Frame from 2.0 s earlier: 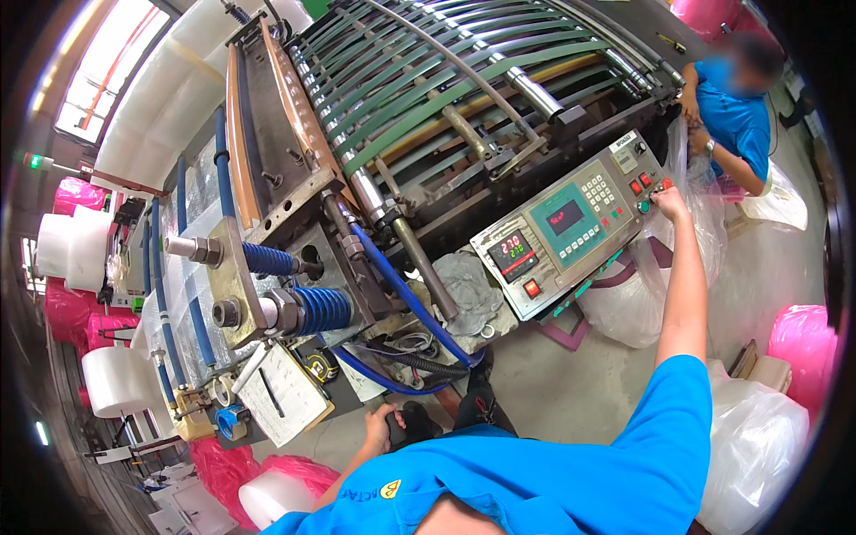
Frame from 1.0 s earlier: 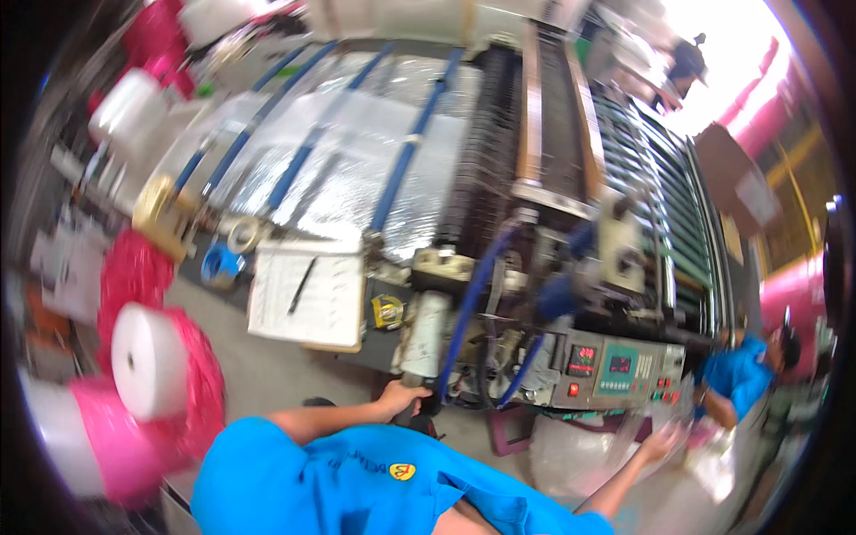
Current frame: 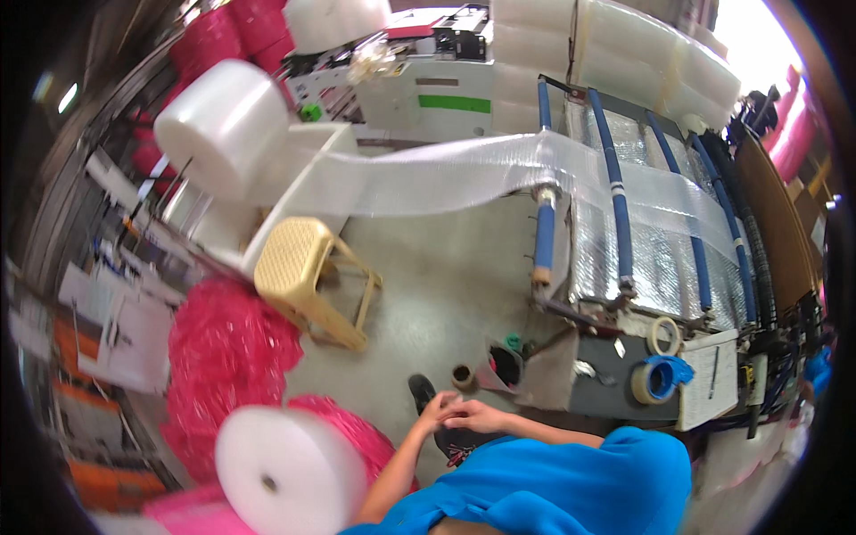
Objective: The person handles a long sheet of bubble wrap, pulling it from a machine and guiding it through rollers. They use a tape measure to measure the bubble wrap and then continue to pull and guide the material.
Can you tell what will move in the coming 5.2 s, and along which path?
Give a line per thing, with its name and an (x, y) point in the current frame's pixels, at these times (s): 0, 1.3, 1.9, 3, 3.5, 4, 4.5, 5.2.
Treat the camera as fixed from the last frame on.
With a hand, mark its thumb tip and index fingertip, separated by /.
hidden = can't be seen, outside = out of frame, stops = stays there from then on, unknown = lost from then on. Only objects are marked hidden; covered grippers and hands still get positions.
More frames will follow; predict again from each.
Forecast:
long bubble wrap sheet: (461, 174) (495, 161) (489, 180) (468, 181) (481, 182) (478, 186) (486, 196) (483, 197)
left hand: (460, 405)/(458, 394) (491, 156)/(502, 142) (456, 166)/(460, 161) (438, 167)/(439, 170) (436, 166)/(439, 169) (435, 168)/(437, 172) (429, 177)/(431, 179) (428, 177)/(430, 179)
right hand: (449, 420)/(438, 416) (470, 190)/(469, 189) (451, 192)/(452, 198) (409, 197)/(411, 204) (417, 195)/(419, 203) (410, 195)/(412, 205) (409, 207)/(410, 213) (410, 210)/(411, 216)

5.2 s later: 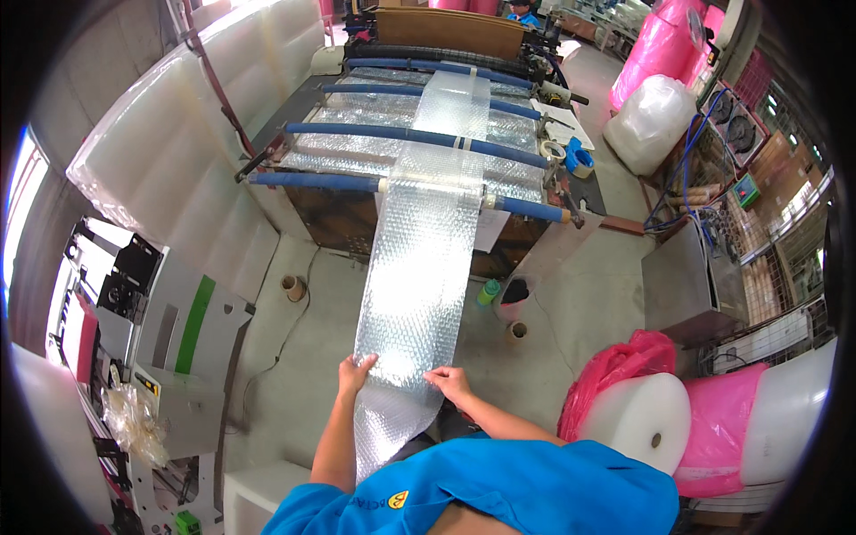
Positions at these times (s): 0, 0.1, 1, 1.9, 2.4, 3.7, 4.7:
long bubble wrap sheet: (417, 288) (417, 286) (416, 296) (416, 290) (415, 297) (415, 295) (418, 267)
left hand: (375, 359)/(366, 360) (375, 356)/(364, 358) (368, 372)/(360, 374) (369, 373)/(350, 370) (366, 374)/(358, 375) (368, 377)/(363, 379) (380, 290)/(376, 294)
right hand: (426, 377)/(428, 377) (426, 376)/(426, 376) (423, 379)/(429, 381) (424, 377)/(430, 379) (424, 379)/(429, 381) (424, 384)/(429, 385) (440, 293)/(443, 298)

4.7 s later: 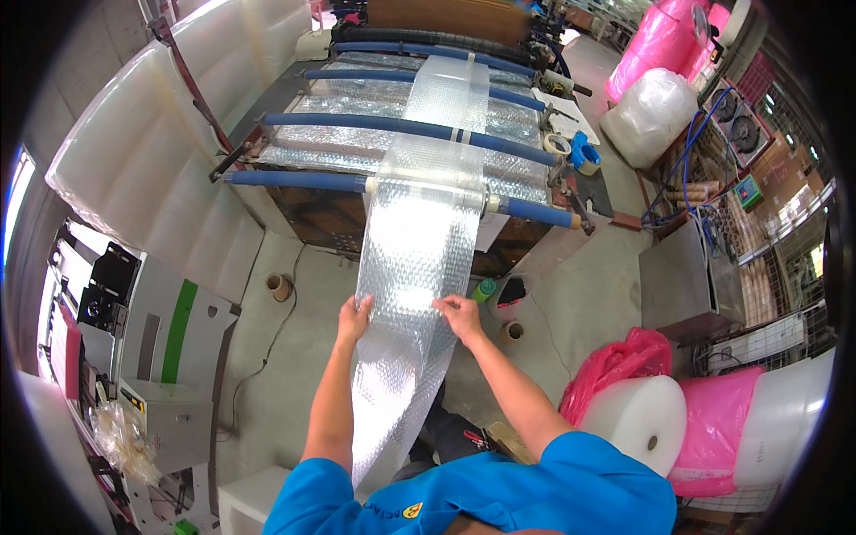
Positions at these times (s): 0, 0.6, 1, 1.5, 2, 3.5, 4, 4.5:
long bubble wrap sheet: (412, 274) (406, 303) (400, 310) (409, 279) (400, 308) (401, 323) (409, 290) (415, 287)
left hand: (371, 299)/(366, 302) (372, 355)/(349, 344) (359, 358)/(339, 347) (376, 288)/(352, 286) (351, 384)/(334, 392) (344, 400)/(339, 399) (359, 351)/(352, 351) (383, 341)/(367, 337)
right hand: (436, 303)/(440, 308) (435, 378)/(430, 378) (432, 373)/(428, 363) (446, 285)/(444, 280) (433, 387)/(430, 379) (412, 408)/(412, 404) (428, 351)/(427, 350) (437, 330)/(435, 326)

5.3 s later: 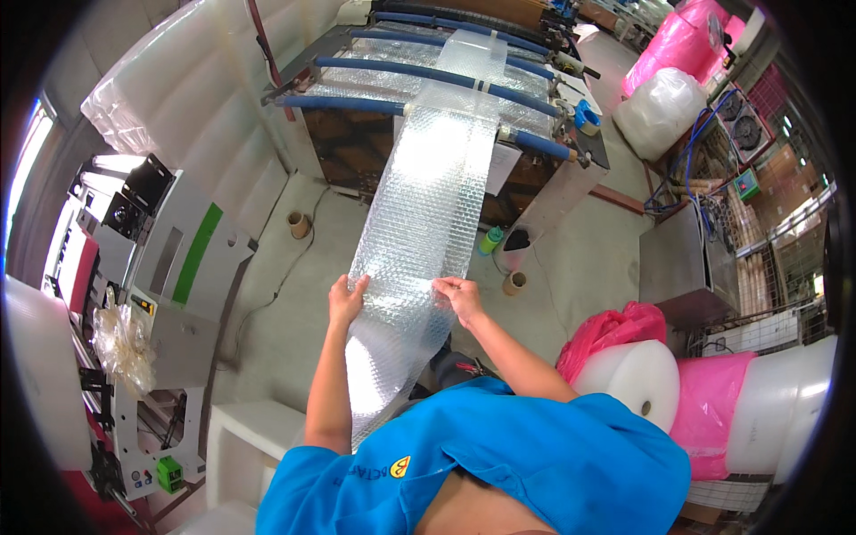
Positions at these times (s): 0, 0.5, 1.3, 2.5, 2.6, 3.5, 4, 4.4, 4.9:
long bubble wrap sheet: (419, 227) (422, 235) (428, 219) (429, 211) (425, 210) (422, 223) (428, 220) (434, 208) (433, 188)
left hand: (367, 277)/(356, 285) (371, 279)/(360, 288) (375, 289)/(367, 298) (377, 256)/(362, 260) (372, 253)/(361, 261) (365, 282)/(361, 289) (374, 294)/(369, 296) (387, 263)/(380, 270) (396, 194)/(388, 200)
right hand: (437, 283)/(435, 283) (437, 283)/(437, 286) (434, 294)/(434, 296) (452, 263)/(447, 266) (453, 260)/(447, 261) (431, 289)/(434, 286) (429, 295)/(432, 295) (436, 264)/(440, 266) (451, 196)/(451, 198)

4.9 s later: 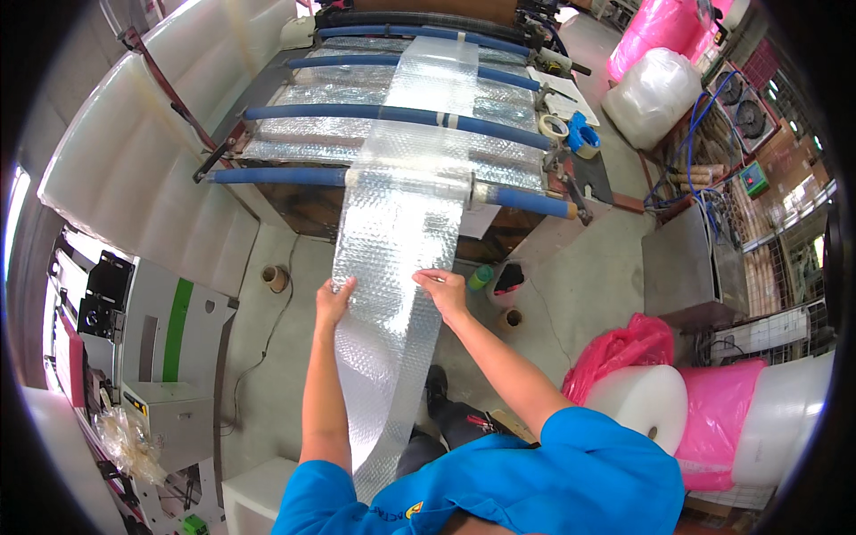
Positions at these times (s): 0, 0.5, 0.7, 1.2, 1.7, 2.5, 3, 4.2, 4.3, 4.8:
long bubble wrap sheet: (395, 267) (385, 269) (374, 278) (348, 292) (379, 290) (403, 257) (391, 306) (396, 277) stops
yellow and black tape measure: (552, 68) (552, 68) (552, 68) (548, 66) (615, 91) (537, 378) (383, 266) (533, 160) (529, 160) (520, 160)
left hand: (352, 280)/(346, 285) (353, 289)/(348, 291) (345, 309)/(341, 312) (349, 330)/(319, 344) (353, 323)/(341, 334) (371, 219)/(361, 225) (358, 274)/(349, 254) (364, 291)/(358, 287) stops
right hand: (417, 279)/(418, 279) (575, 183)/(573, 186) (579, 108)/(581, 110) (543, 66)/(556, 65) (625, 85)/(617, 81) (560, 364)/(529, 362) (387, 288)/(385, 252) (525, 172)/(535, 152) (521, 171)/(531, 152) (512, 171)/(520, 152)

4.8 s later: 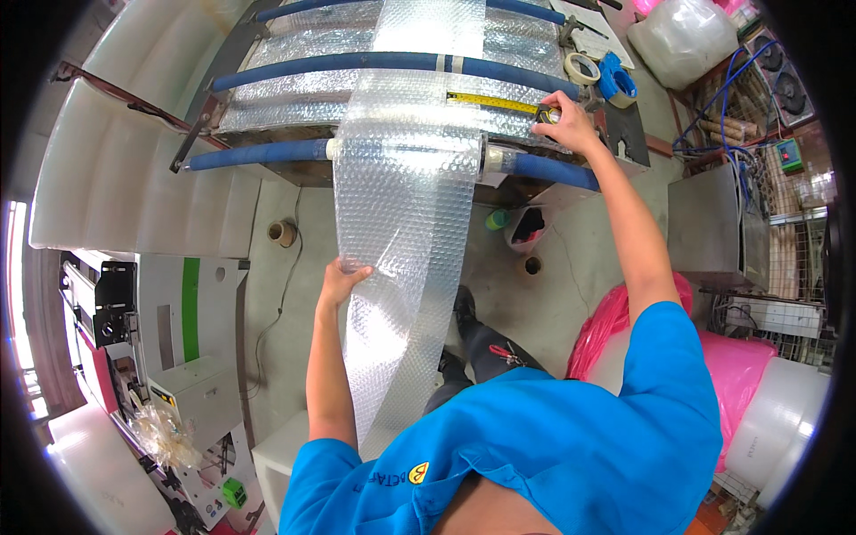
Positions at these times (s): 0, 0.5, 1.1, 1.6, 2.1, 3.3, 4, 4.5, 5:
long bubble wrap sheet: (399, 254) (399, 244) (397, 236) (397, 254) (395, 289) (403, 275) (407, 248) (387, 318) (394, 313)
yellow and black tape measure: (547, 115) (642, 104) (626, 118) (630, 136) stops
left hand: (373, 270)/(363, 261) (367, 245)/(359, 237) (360, 251)/(349, 247) (361, 316)/(351, 317) (347, 327)/(345, 332) (372, 330)/(361, 323) (377, 317)/(367, 300) (341, 388)/(333, 375) (362, 379)/(352, 370)
right hand: (537, 128)/(548, 104) (660, 94)/(651, 89) (619, 116)/(627, 112) (436, 302)/(437, 304) (445, 305)/(442, 310) (444, 305)/(444, 308) (445, 260)/(443, 258) (434, 371)/(433, 374) (438, 354)/(438, 355)

